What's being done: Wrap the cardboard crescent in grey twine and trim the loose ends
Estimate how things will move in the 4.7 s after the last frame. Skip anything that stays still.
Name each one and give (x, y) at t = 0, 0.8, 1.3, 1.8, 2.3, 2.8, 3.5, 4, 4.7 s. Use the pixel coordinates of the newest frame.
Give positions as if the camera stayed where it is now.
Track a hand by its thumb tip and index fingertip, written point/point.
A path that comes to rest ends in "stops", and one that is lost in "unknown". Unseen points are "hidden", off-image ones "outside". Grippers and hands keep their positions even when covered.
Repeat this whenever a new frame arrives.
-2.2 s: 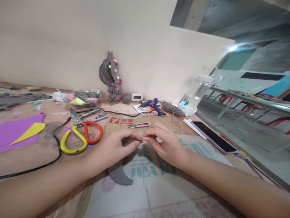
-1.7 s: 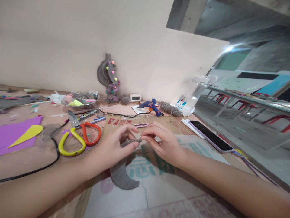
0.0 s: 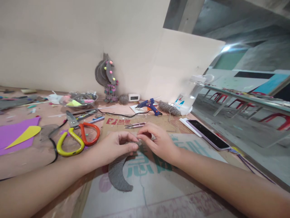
twine-wrapped grey crescent: (116, 171) (119, 160) (119, 161) (130, 166) (130, 165) (132, 162) (132, 163) (132, 163) (133, 159)
left hand: (138, 146)/(138, 147) (133, 132)/(131, 131) (135, 136)/(126, 132) (135, 140)/(130, 132) (132, 138)/(137, 132) (133, 137)/(128, 142) (133, 141)/(126, 146) (133, 142)/(126, 148) (133, 138)/(128, 143)
right hand: (139, 135)/(139, 137) (148, 126)/(141, 119) (137, 137)/(136, 140) (134, 140)/(135, 145) (135, 139)/(135, 142) (136, 136)/(137, 139) (137, 133)/(138, 138) stops

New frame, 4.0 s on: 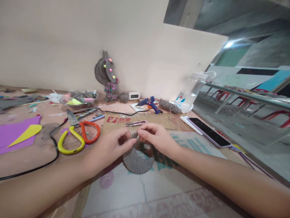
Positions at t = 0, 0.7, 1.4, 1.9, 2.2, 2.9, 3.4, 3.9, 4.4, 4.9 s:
twine-wrapped grey crescent: (132, 161) (133, 157) (130, 145) (118, 156) (115, 160) stops
small pink thread snips: (136, 124) (136, 124) (135, 125) (135, 125) (140, 126) (155, 128) (150, 138) stops
left hand: (133, 140)/(126, 146) (133, 136)/(128, 141) (133, 132)/(131, 137) (126, 138)/(134, 136) (131, 137)/(137, 135) (133, 137)/(135, 134) stops
right hand: (137, 131)/(139, 136) (138, 130)/(140, 136) (143, 122)/(144, 127) (141, 128)/(135, 124) (148, 122)/(143, 119) (158, 132)/(151, 128) (153, 139)/(149, 137) (152, 142)/(146, 139) stops

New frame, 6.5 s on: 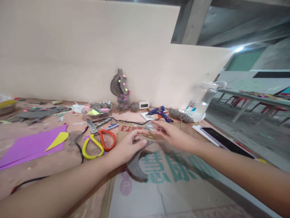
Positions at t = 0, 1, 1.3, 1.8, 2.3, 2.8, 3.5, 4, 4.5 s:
twine-wrapped grey crescent: (133, 164) (141, 151) (142, 151) (143, 144) (146, 136) (150, 135) (153, 134) (154, 134) (147, 154)
left hand: (150, 141)/(148, 135) (143, 133)/(140, 126) (144, 134)/(139, 124) (141, 130)/(142, 134) (140, 128)/(135, 131) (139, 128)/(138, 136) (141, 131)/(136, 126) (144, 133)/(145, 128) (150, 142)/(153, 144)
right hand: (157, 132)/(151, 123) (182, 116)/(176, 110) (151, 136)/(149, 132) (149, 141)/(149, 147) (150, 136)/(147, 138) (154, 130)/(157, 136) (150, 135)/(149, 137) (151, 134)/(148, 133) (150, 149)/(143, 149)

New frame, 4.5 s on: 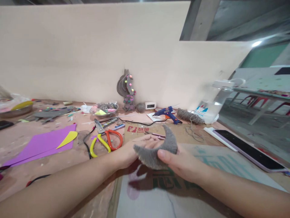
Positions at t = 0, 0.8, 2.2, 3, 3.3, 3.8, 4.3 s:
twine-wrapped grey crescent: (156, 156) (166, 131) (165, 130) (145, 127) (146, 127) (146, 127) (151, 130)
left hand: (159, 143)/(162, 146) (148, 129)/(153, 134) (152, 133)/(149, 134) (149, 131)/(144, 138) (149, 132)/(145, 139) (147, 130)/(143, 139) (151, 134)/(146, 144)
right hand: (160, 151)/(151, 151) (160, 130)/(160, 140) (158, 135)/(159, 137) (154, 140)/(154, 142) (153, 145)/(155, 146) (157, 134)/(155, 139) (155, 138)/(158, 145)

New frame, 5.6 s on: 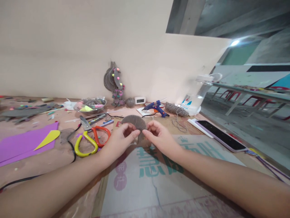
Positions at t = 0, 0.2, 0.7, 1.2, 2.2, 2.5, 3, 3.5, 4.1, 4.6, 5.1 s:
twine-wrapped grey crescent: (138, 123) (139, 123) (142, 122) (133, 122) (143, 129) (143, 131) (143, 131) (144, 132) (143, 133) (144, 131) (144, 130)
small pink thread snips: hidden hidden hidden (148, 130) (157, 129) (156, 133) (157, 136) (157, 130) (156, 134) (158, 130) (158, 130)
left hand: (139, 131)/(137, 133) (142, 134)/(142, 135) (138, 130)/(137, 139) (137, 128)/(134, 131) (140, 134)/(141, 129) (139, 134)/(139, 125) (138, 137)/(140, 135) (134, 133)/(136, 136) (139, 141)/(139, 142) (131, 126)/(129, 135) (147, 146)/(144, 151)
right hand: (143, 131)/(147, 131) (144, 134)/(145, 134) (143, 142)/(136, 140) (149, 131)/(145, 125) (147, 129)/(149, 135) (144, 131)/(149, 139) (143, 134)/(148, 142) (146, 129)/(152, 135) (143, 133)/(150, 140) (146, 130)/(153, 136) (145, 129)/(151, 136)

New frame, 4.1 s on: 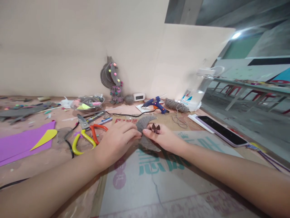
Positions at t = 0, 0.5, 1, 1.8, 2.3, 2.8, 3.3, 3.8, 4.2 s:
twine-wrapped grey crescent: (142, 129) (143, 126) (143, 126) (142, 125) (141, 129) (141, 128) (144, 129) (141, 128) (138, 121)
small pink thread snips: (155, 129) (158, 126) (158, 125) (158, 128) (156, 131) (157, 132) (158, 135) (158, 132) (154, 129)
left hand: (138, 136)/(138, 138) (129, 122)/(128, 131) (146, 142)/(144, 147) (142, 133)/(139, 139) (136, 123)/(139, 136) (139, 132)/(137, 123) (138, 132)/(140, 130) (130, 121)/(133, 129) (138, 129)/(134, 138)
right hand: (142, 129)/(149, 136) (145, 125)/(152, 131) (145, 125)/(151, 132) (144, 126)/(151, 134) (143, 130)/(147, 137) (143, 129)/(150, 137) (145, 132)/(152, 139) (145, 129)/(152, 137) (144, 130)/(149, 128)

